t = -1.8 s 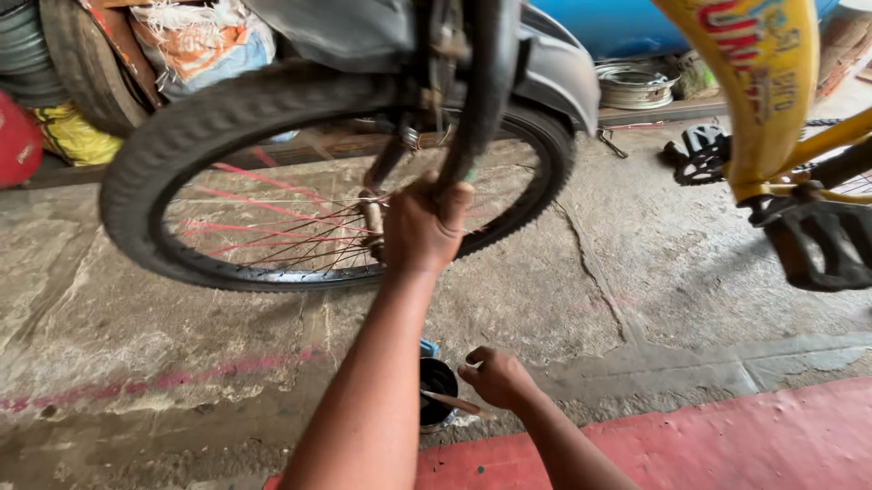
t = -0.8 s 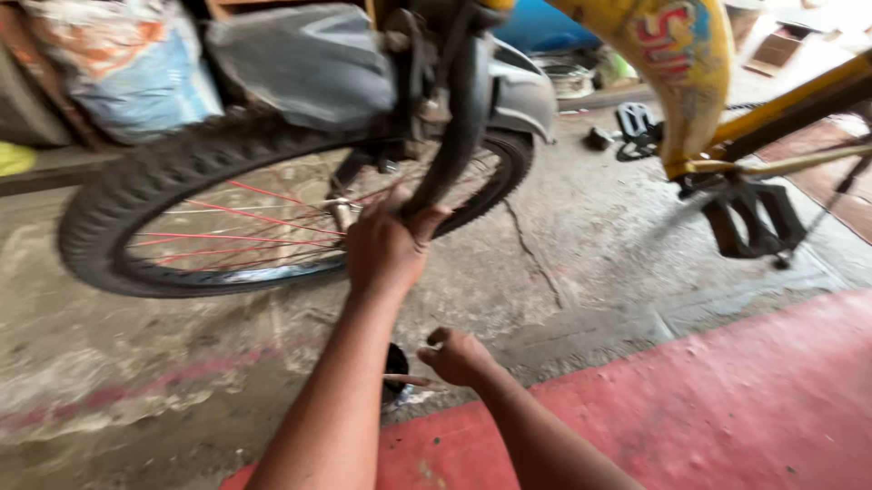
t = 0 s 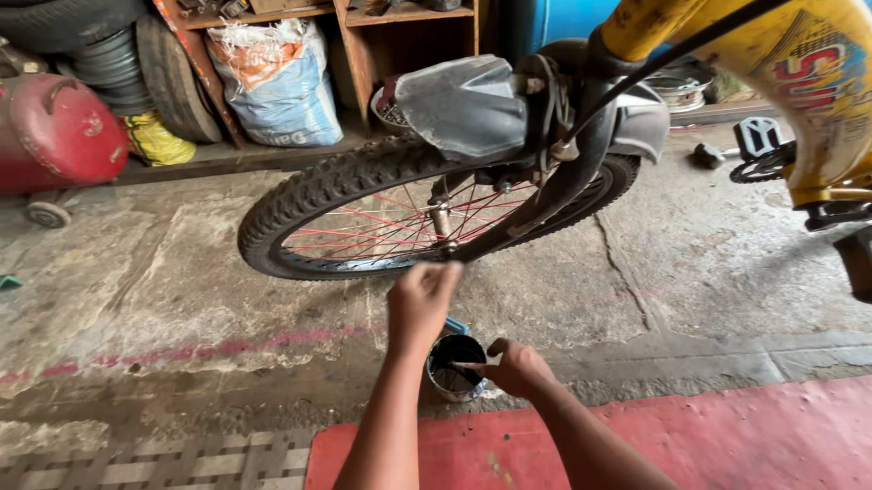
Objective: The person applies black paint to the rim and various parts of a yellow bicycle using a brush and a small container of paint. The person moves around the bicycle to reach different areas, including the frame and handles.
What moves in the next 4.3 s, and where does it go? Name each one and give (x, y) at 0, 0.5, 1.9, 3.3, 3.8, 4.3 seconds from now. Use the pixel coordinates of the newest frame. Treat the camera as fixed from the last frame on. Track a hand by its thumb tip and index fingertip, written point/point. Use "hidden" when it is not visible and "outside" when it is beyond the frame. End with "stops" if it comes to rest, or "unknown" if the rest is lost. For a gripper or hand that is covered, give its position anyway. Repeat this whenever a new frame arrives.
yellow bicycle: (797, 75) (787, 81) outside hidden outside outside
small can of black paint: (456, 369) (456, 369) outside outside outside outside
pink and white toothbrush: (477, 367) (477, 367) outside outside outside outside
left hand: (457, 265)/(444, 269) (407, 183)/(339, 142) (442, 77)/(363, 27) unknown
right hand: (470, 368)/(494, 350) (488, 327)/(497, 311) outside outside unknown

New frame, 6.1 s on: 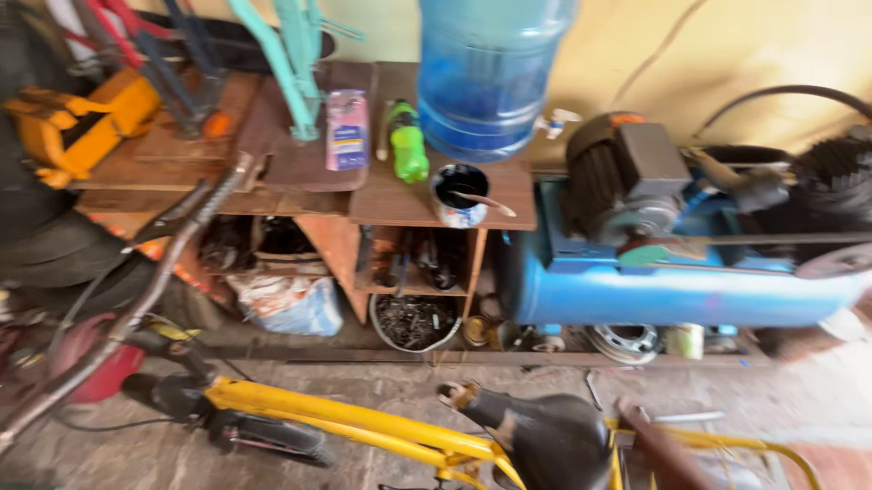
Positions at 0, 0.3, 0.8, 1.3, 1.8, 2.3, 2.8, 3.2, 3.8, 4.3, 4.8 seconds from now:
yellow bicycle: (368, 429) (382, 453) (376, 406) (290, 383) stops
small can of black paint: (461, 195) (461, 195) (461, 195) (461, 195) (461, 195) (461, 195) (453, 223) (265, 262) outside outside outside
pink and white toothbrush: (485, 203) (485, 203) (485, 203) (485, 203) (505, 226) (491, 203) (463, 229) (314, 231) (141, 353) (50, 357) (67, 348)
right hand: (622, 401)/(614, 413) (598, 457)/(590, 449) (547, 362)/(549, 359) (553, 262)/(571, 237) (503, 247)/(505, 218) (526, 187)/(516, 189) (503, 201)/(495, 205) (360, 194)/(342, 192) (121, 385)/(78, 367) outside outside

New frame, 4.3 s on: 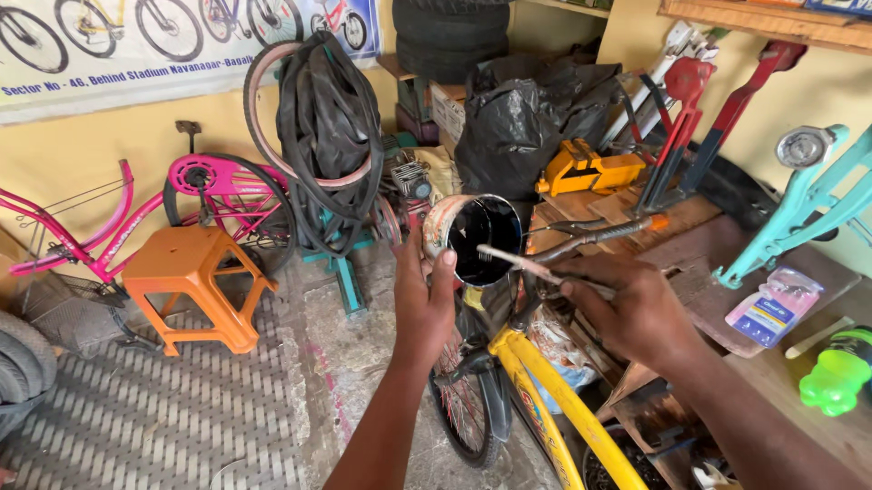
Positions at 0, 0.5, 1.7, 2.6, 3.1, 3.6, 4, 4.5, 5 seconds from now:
small can of black paint: (474, 240) (448, 232) (437, 245) (451, 205) (455, 205) (461, 206) stops
pink and white toothbrush: (534, 268) (534, 260) (505, 273) (502, 270) (504, 282) (495, 304) (520, 277) (520, 267) (504, 260)
left hand: (449, 254)/(432, 220) (427, 239)/(399, 232) (404, 263)/(379, 263) (419, 222)/(401, 221) (420, 222)/(407, 219) (430, 219)/(415, 216) (433, 220)/(420, 217) stops
right hand: (568, 294)/(562, 270) (566, 282)/(562, 263) (511, 307)/(507, 290) (507, 303)/(503, 286) (504, 322)/(504, 305) (490, 344)/(493, 327) (515, 316)/(514, 292) (524, 303)/(513, 286) (516, 292)/(503, 273)

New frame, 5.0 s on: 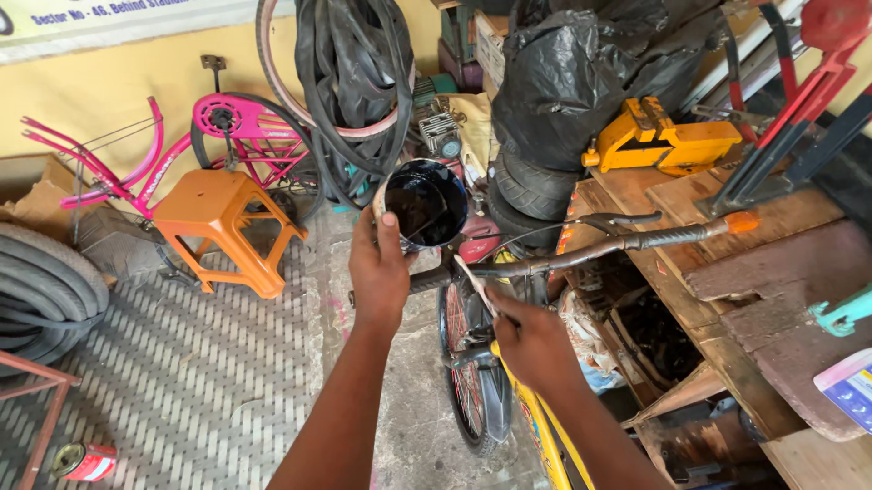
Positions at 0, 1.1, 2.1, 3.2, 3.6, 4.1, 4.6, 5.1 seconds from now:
pink and white toothbrush: (477, 287) (482, 237) (494, 234) (492, 243) (480, 246) (478, 252) stops
left hand: (386, 215)/(384, 199) (370, 212)/(363, 201) (377, 215)/(363, 206) (378, 217)/(366, 207) (374, 216)/(361, 210) (373, 216)/(360, 209) (380, 214)/(369, 202) (377, 215)/(368, 204)
right hand: (502, 317)/(490, 287) (507, 232)/(484, 224) (526, 242)/(505, 229) (523, 261)/(503, 242) (507, 270)/(491, 251) (500, 278)/(485, 260) (494, 283)/(485, 260) (492, 283)/(484, 261)

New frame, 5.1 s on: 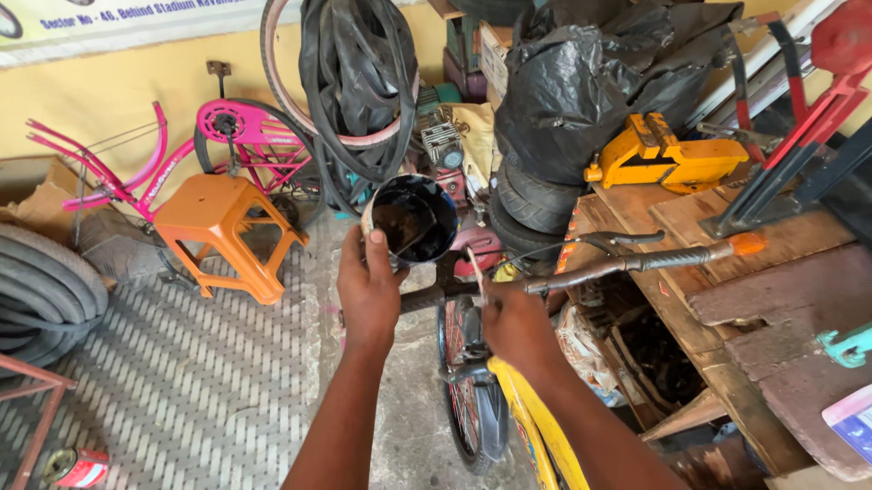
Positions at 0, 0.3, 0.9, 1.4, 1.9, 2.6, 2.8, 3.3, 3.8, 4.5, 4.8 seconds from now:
small can of black paint: (410, 220) (409, 225) (407, 214) (410, 221) (414, 220) (487, 232) (487, 231) (449, 212) (440, 217) (457, 225) (462, 230)
pink and white toothbrush: (478, 276) (478, 286) (479, 322) (466, 343) (512, 319) (533, 280) (538, 265) (594, 280) (524, 309) (536, 307) (498, 320)
left hand: (374, 235)/(366, 222) (375, 235)/(364, 223) (373, 227)/(367, 216) (377, 229)/(371, 217) (379, 231)/(367, 217) (463, 256)/(425, 213) (462, 251)/(422, 212) (426, 225)/(401, 209) (412, 222)/(413, 206) (430, 224)/(425, 210) (437, 226)/(437, 222)
right hand: (492, 306)/(485, 282) (498, 307)/(492, 284) (492, 363)/(489, 328) (464, 380)/(475, 348) (522, 357)/(521, 327) (595, 305)/(557, 272) (602, 297)/(566, 263) (633, 317)/(608, 279) (543, 351)/(533, 318) (553, 342)/(536, 312) (488, 362)/(506, 335)

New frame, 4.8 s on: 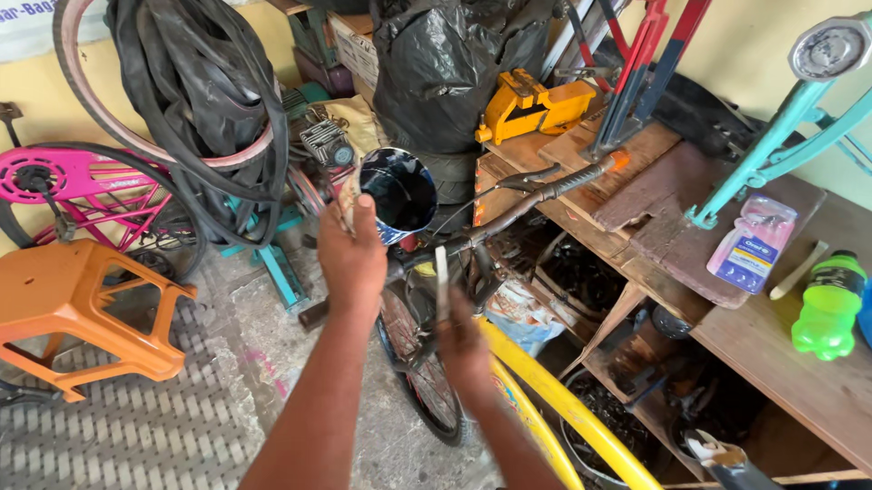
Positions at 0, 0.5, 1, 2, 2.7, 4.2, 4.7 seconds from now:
small can of black paint: (390, 197) (396, 198) (393, 196) (393, 203) (386, 198) (394, 200) (436, 187)
pink and white toothbrush: (441, 282) (458, 276) (469, 270) (490, 267) (488, 224) (466, 282) (508, 203)
left hand: (365, 197)/(360, 198) (363, 197)/(368, 197) (360, 197)/(367, 205) (361, 202)/(370, 205) (357, 199)/(365, 203) (361, 198)/(374, 202) (406, 197)/(405, 175)
right hand: (444, 324)/(454, 291) (445, 310)/(455, 287) (476, 309)/(478, 278) (516, 302)/(508, 276) (530, 225)/(492, 220) (457, 315)/(473, 298) (551, 229)/(528, 192)

